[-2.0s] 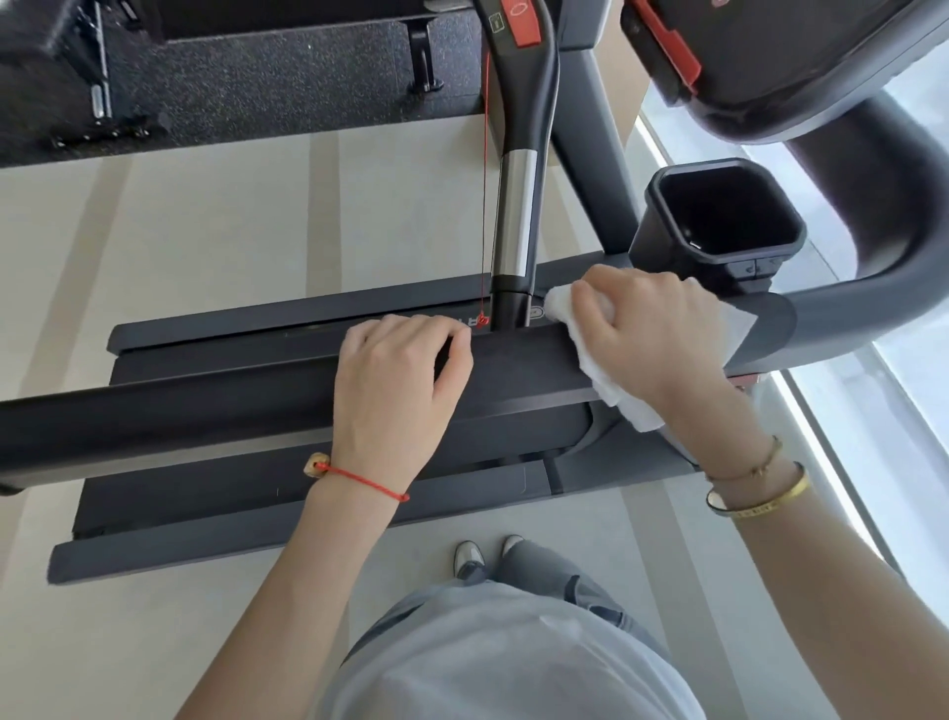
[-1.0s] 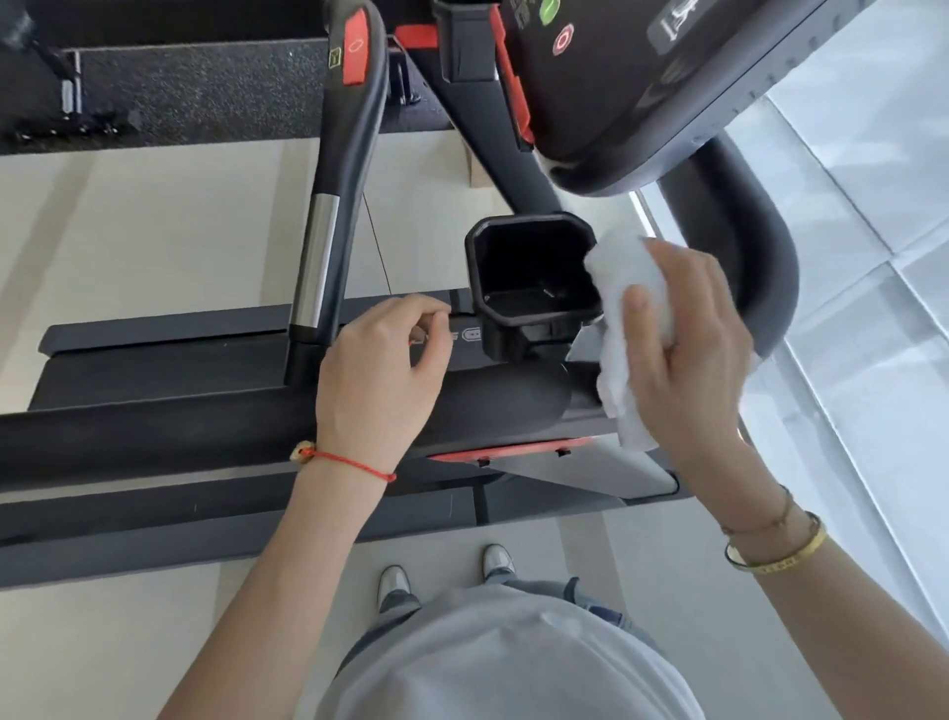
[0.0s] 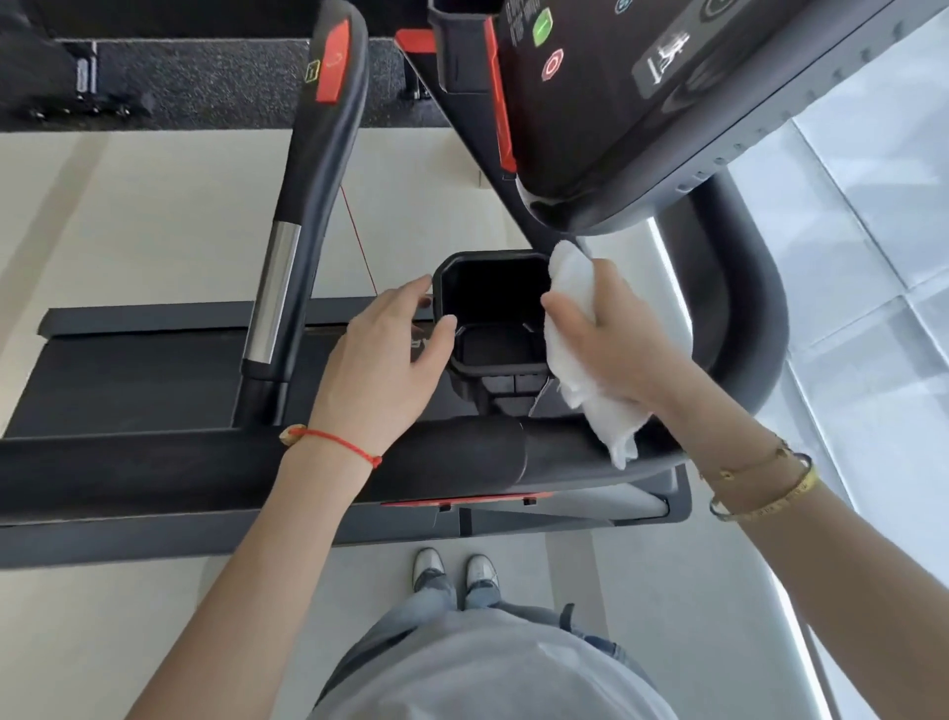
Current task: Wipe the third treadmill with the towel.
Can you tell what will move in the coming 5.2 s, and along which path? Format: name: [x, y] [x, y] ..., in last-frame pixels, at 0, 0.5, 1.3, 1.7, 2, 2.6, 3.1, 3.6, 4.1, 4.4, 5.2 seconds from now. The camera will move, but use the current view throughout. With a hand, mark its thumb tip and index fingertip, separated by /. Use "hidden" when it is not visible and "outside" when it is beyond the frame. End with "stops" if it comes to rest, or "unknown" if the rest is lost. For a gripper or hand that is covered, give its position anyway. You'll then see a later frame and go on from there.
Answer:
white towel: [584, 353] [549, 312] [521, 311] [558, 326] [569, 331] [576, 347] [516, 387] [504, 386] [566, 373] [584, 328] [579, 327]
left hand: [449, 314]/[432, 267] [452, 315]/[454, 273] [451, 317]/[444, 268] [450, 318]/[450, 273] [450, 318]/[450, 274] [450, 314]/[452, 275] [422, 324]/[440, 282] [421, 318]/[441, 288] [435, 321]/[440, 287] [436, 311]/[445, 285] [443, 316]/[448, 284]
right hand: [552, 296]/[580, 297] [499, 288]/[486, 232] [488, 276]/[474, 237] [536, 304]/[564, 239] [535, 307]/[565, 301] [563, 326]/[575, 297] [481, 387]/[481, 352] [446, 371]/[488, 366] [542, 361]/[560, 330] [576, 309]/[601, 279] [542, 305]/[582, 285]

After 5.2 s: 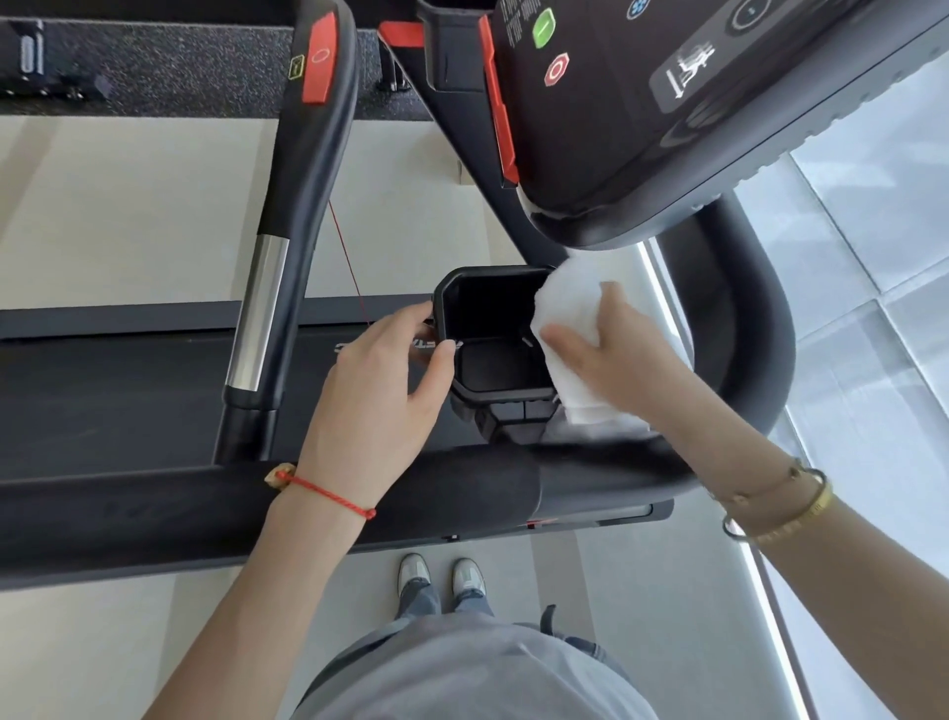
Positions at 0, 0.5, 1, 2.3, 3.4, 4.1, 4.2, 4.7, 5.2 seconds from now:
white towel: [584, 344] [536, 327] [530, 314] [556, 386] [582, 341] [522, 308] [525, 311] [510, 307] [511, 315]
right hand: [546, 322]/[585, 300] [513, 323]/[519, 254] [517, 314]/[506, 250] [512, 369]/[496, 383] [557, 304]/[580, 281] [484, 297]/[471, 241] [496, 305]/[481, 246] [483, 297]/[473, 254] [491, 311]/[475, 240]

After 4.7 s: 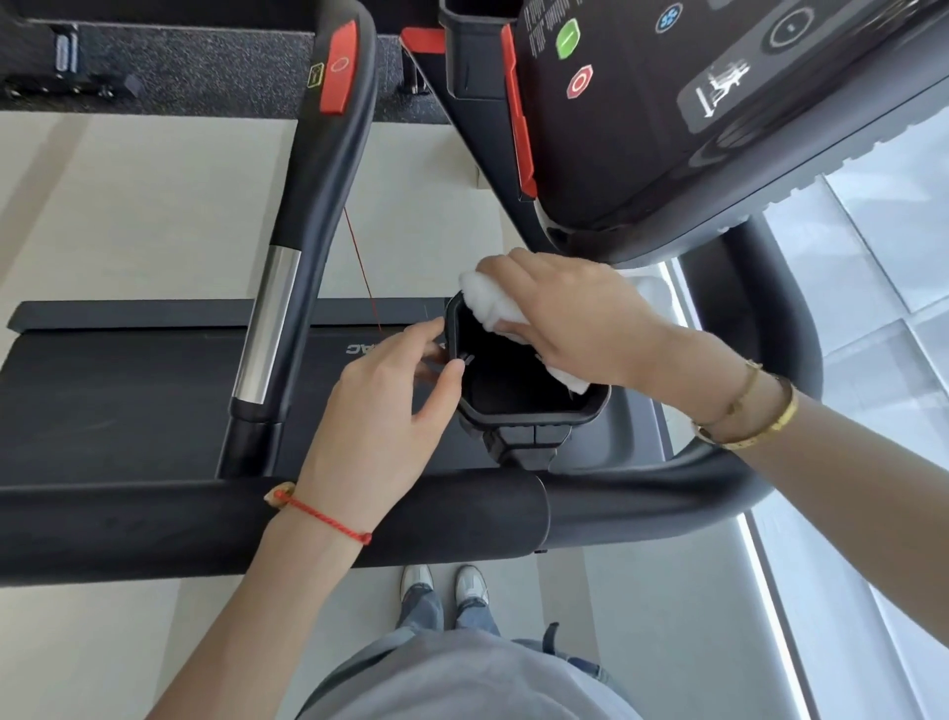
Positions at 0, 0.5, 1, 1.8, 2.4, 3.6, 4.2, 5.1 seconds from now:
white towel: [522, 324] [523, 333] [549, 332] [544, 435] [527, 435] [591, 371] [579, 349] [534, 320]
right hand: [495, 314]/[486, 268] [502, 328]/[488, 255] [511, 314]/[524, 266] [496, 438]/[496, 400] [468, 418]/[523, 421] [561, 323]/[608, 347] [554, 309]/[585, 300] [518, 316]/[538, 282]

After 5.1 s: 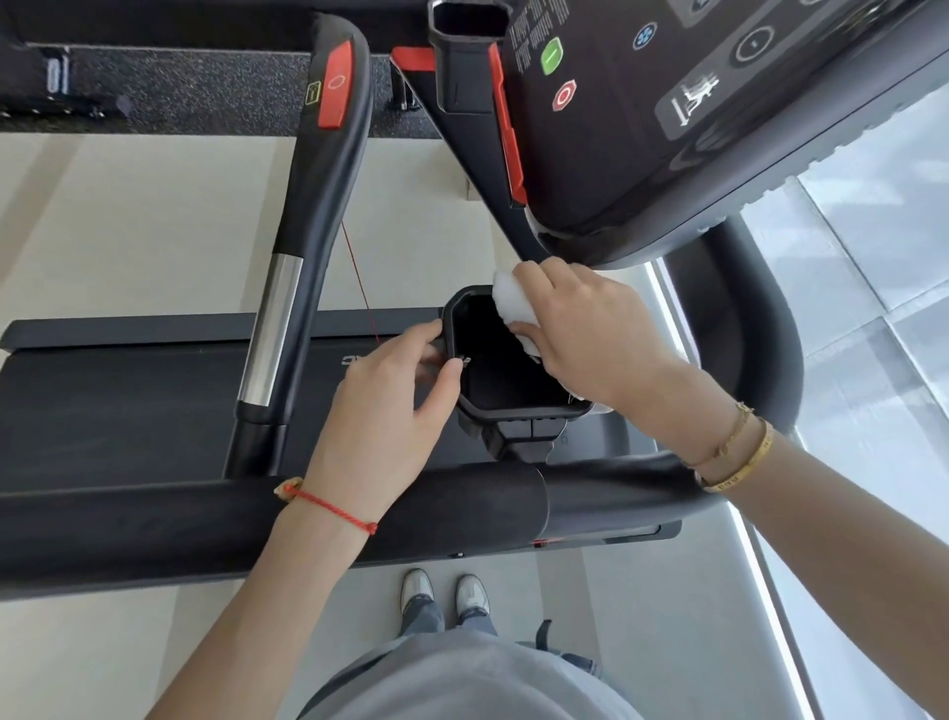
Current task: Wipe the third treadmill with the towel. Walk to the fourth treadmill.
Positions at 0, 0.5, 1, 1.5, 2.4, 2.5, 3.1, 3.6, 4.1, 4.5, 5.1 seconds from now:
white towel: [528, 319] [508, 319] [582, 374] [525, 425] [358, 631] [288, 681] outside outside outside outside outside
left hand: [456, 360]/[460, 322] [458, 359]/[456, 318] [454, 364]/[460, 324] [385, 447]/[395, 402] outside outside outside unknown
right hand: [512, 316]/[530, 283] [479, 310]/[501, 278] [565, 335]/[555, 316] [445, 413]/[515, 407] [232, 719]/[277, 619] outside/[209, 672] outside outside outside outside outside

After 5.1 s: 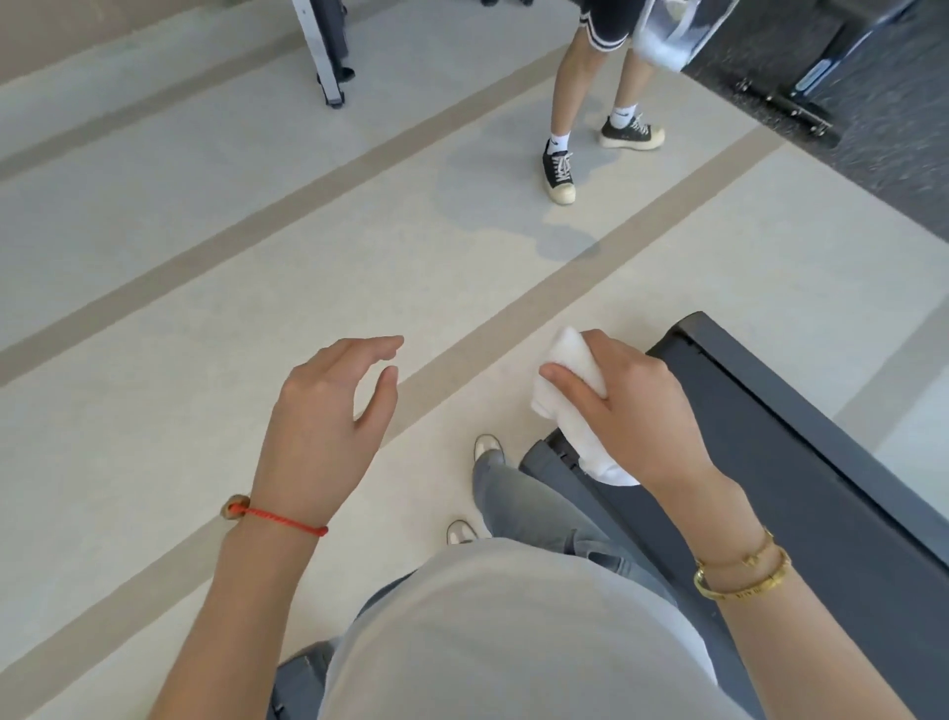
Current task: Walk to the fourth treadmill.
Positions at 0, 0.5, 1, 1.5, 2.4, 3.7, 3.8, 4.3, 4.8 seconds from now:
white towel: [575, 404] [604, 180] [658, 71] outside outside outside outside outside outside
left hand: [385, 373]/[399, 348] [475, 113]/[488, 101] [559, 6]/outside outside outside outside outside outside outside
right hand: [550, 367]/[588, 379] [591, 147]/[622, 173] [655, 34]/[676, 77] outside/[713, 9] outside outside outside outside outside

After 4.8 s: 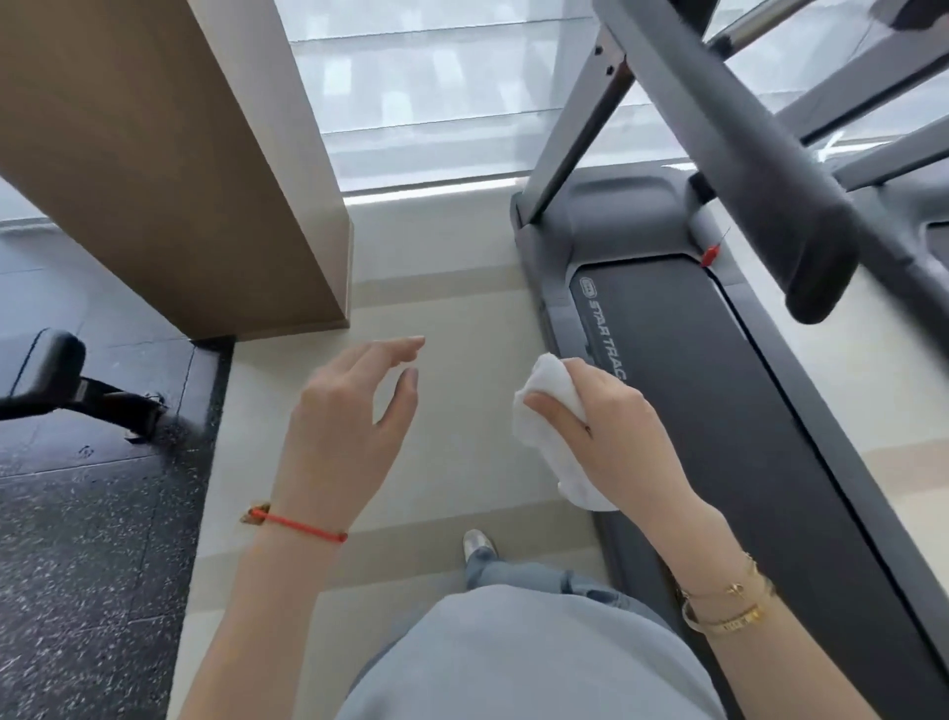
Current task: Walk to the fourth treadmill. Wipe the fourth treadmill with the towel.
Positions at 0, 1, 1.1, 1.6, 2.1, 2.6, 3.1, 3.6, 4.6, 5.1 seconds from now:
white towel: [558, 428] [600, 155] [631, 136] [793, 114] [776, 148] [787, 161] [812, 177] [817, 195] [804, 170] [729, 91]
left hand: [406, 373]/[416, 345] [563, 88]/[583, 80] [595, 79]/[618, 70] [733, 73]/[758, 66] [747, 107]/[772, 97] [749, 99]/[753, 115] [775, 120]/[788, 127] [780, 123]/[784, 137] [777, 103]/[798, 104] [700, 17]/[713, 21]
right hand: [532, 395]/[555, 399] [601, 116]/[619, 148] [633, 96]/[652, 130] [789, 66]/[831, 89] [765, 85]/[772, 139] [794, 92]/[777, 153] [830, 116]/[803, 172] [849, 158]/[834, 198] [795, 113]/[805, 159] [722, 41]/[731, 89]

